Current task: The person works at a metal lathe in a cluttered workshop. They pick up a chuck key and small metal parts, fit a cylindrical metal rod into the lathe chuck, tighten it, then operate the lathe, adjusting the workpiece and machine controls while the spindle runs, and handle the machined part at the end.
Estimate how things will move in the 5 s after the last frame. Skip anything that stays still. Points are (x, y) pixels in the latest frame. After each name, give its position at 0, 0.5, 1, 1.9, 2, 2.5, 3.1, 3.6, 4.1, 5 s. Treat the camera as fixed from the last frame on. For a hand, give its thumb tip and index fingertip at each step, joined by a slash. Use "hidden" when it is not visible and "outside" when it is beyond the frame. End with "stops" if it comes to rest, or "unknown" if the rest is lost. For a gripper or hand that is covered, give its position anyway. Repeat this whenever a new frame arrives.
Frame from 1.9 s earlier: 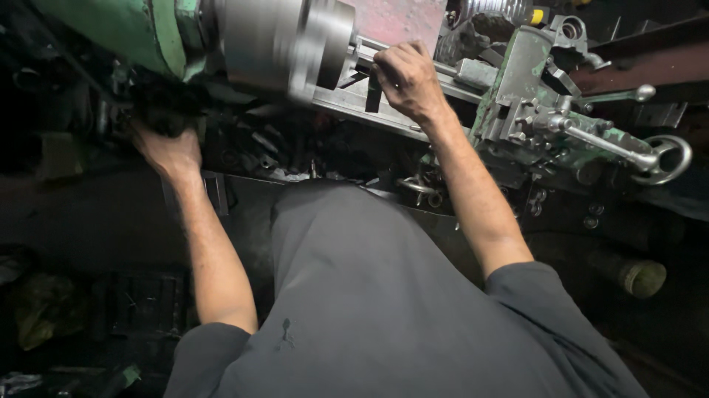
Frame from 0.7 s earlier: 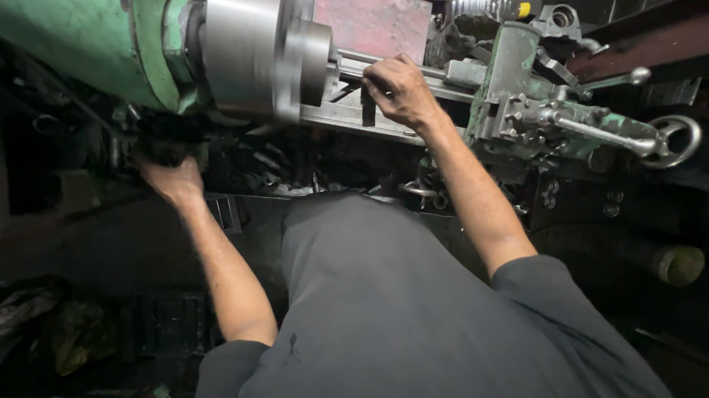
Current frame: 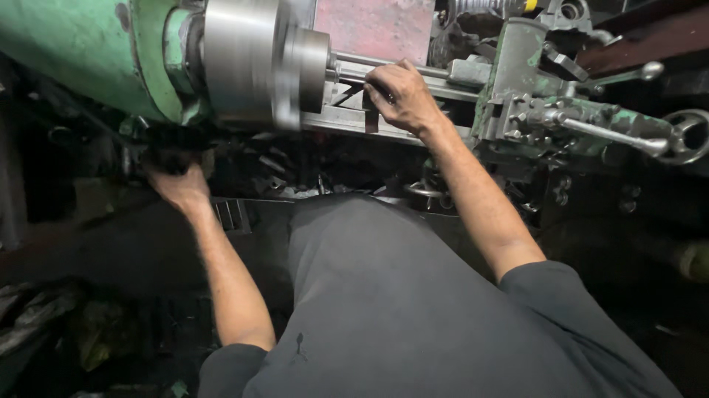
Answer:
narrow dark abrasive strip: (371, 112) (373, 110) (372, 113) (373, 111) (370, 112) (369, 109) (397, 130) (297, 180) hidden hidden
small metal sleeve: hidden hidden hidden hidden hidden hidden hidden (418, 134) (414, 116) (379, 86)
lathe switch lever: hidden hidden hidden hidden hidden hidden hidden (185, 181) (179, 180) (167, 178)
left hand: (189, 154)/(150, 149) (187, 161)/(146, 158) (184, 160)/(143, 159) (178, 157)/(139, 158) (177, 156)/(140, 156) (179, 157)/(138, 157) (188, 163)/(157, 158) (294, 161)/(304, 163) (200, 167)/(147, 167) (195, 172)/(154, 163)
right hand: (367, 88)/(370, 82) (370, 87)/(375, 80) (369, 88)/(373, 83) (370, 87)/(375, 82) (367, 87)/(371, 81) (366, 84)/(370, 78) (383, 107)/(384, 100) (382, 148)/(382, 133) (406, 124)/(411, 116) (381, 91)/(384, 83)

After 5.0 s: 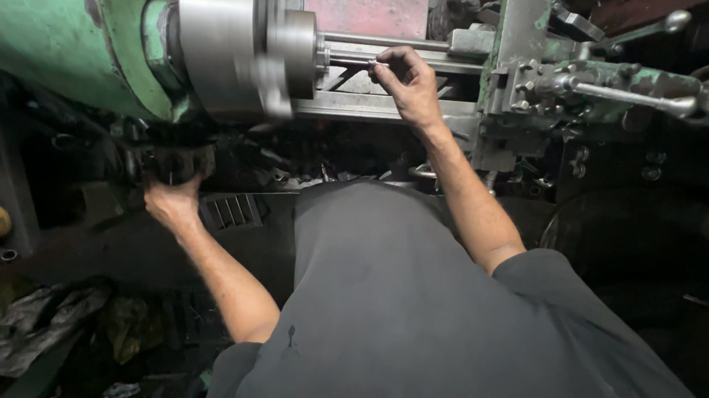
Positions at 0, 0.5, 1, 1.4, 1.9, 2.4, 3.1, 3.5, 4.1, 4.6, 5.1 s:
small metal sleeve: (374, 64) (373, 62) (372, 62) (363, 63) (349, 62) (349, 61) (357, 62) (347, 60) (364, 61) stops
right hand: (377, 70)/(380, 61) (376, 72)/(380, 60) (371, 71)/(374, 51) (362, 72)/(363, 52) (350, 70)/(350, 54) (351, 66)/(351, 54) (359, 67)/(358, 56) (348, 66)/(348, 54) (362, 66)/(362, 56) stops

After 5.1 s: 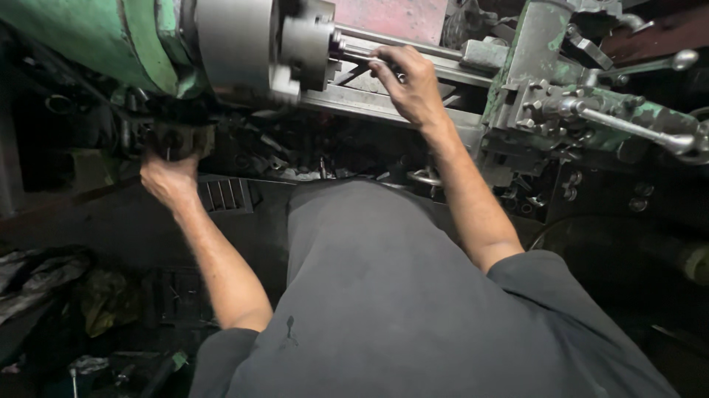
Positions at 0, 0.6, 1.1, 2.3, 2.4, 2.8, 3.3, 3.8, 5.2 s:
small metal sleeve: (373, 59) (414, 100) (413, 116) stops
reddish sandpaper piece: hidden hidden hidden hidden hidden (333, 144) (374, 146) (362, 157) (382, 84)
left hand: (196, 144)/(155, 136) (197, 143)/(157, 134) (234, 155)/(225, 149) (266, 132)/(253, 126) (261, 132)/(252, 121) (311, 158)/(312, 145) (192, 145)/(140, 134) (236, 148)/(225, 137) (188, 131)/(153, 126)
right hand: (372, 67)/(375, 54) (409, 107)/(412, 94) (412, 119)/(415, 106) (378, 165)/(377, 158) (375, 166)/(373, 160) (369, 161)/(362, 150) (378, 148)/(376, 128) (370, 162)/(364, 148) (381, 67)/(383, 61)

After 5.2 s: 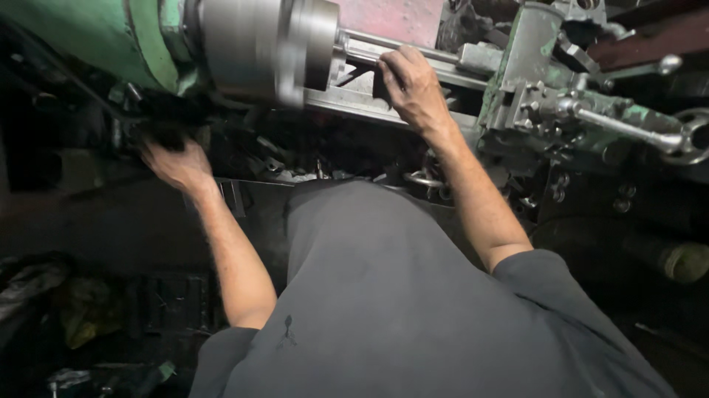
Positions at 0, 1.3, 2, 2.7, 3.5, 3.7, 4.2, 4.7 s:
reddish sandpaper piece: (382, 84) (359, 82) (381, 88) (379, 89) (376, 91) (369, 89) (375, 89) (359, 85)
left hand: (182, 132)/(145, 126) (184, 129)/(133, 130) (178, 127)/(128, 129) (186, 139)/(142, 136) (184, 131)/(138, 134) (181, 131)/(134, 133) (190, 129)/(138, 132) (205, 125)/(147, 120)
right hand: (381, 67)/(383, 61) (357, 62)/(362, 56) (384, 68)/(388, 64) (382, 67)/(383, 60) (382, 69)/(383, 64) (374, 67)/(376, 62) (379, 66)/(381, 62) (363, 61)/(365, 56)

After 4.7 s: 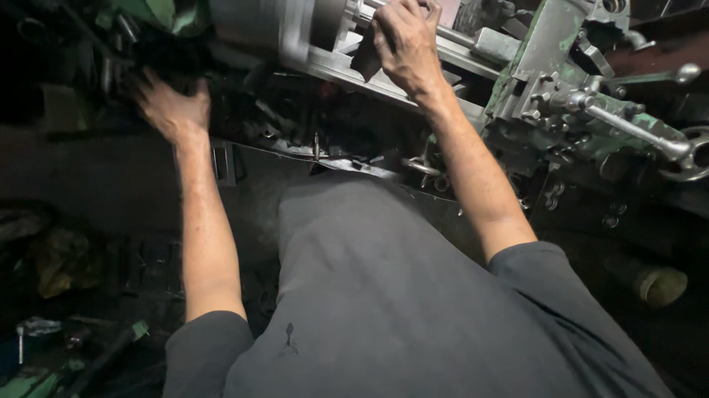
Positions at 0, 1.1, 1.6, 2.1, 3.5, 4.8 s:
lathe chuck: (279, 22) (279, 22) (279, 22) hidden outside outside
reddish sandpaper piece: (368, 55) (397, 72) (323, 100) hidden hidden hidden
steel chuck key: (317, 147) (317, 147) (317, 147) (318, 147) (394, 16) hidden
left hand: (203, 80)/(141, 66) (205, 78)/(139, 70) (101, 58)/(92, 45) (94, 54)/(62, 30) outside unknown
right hand: (375, 29)/(378, 25) (399, 58)/(403, 56) (314, 101)/(306, 115) (313, 163)/(316, 151) (377, 34)/(380, 20) (375, 20)/(380, 13)

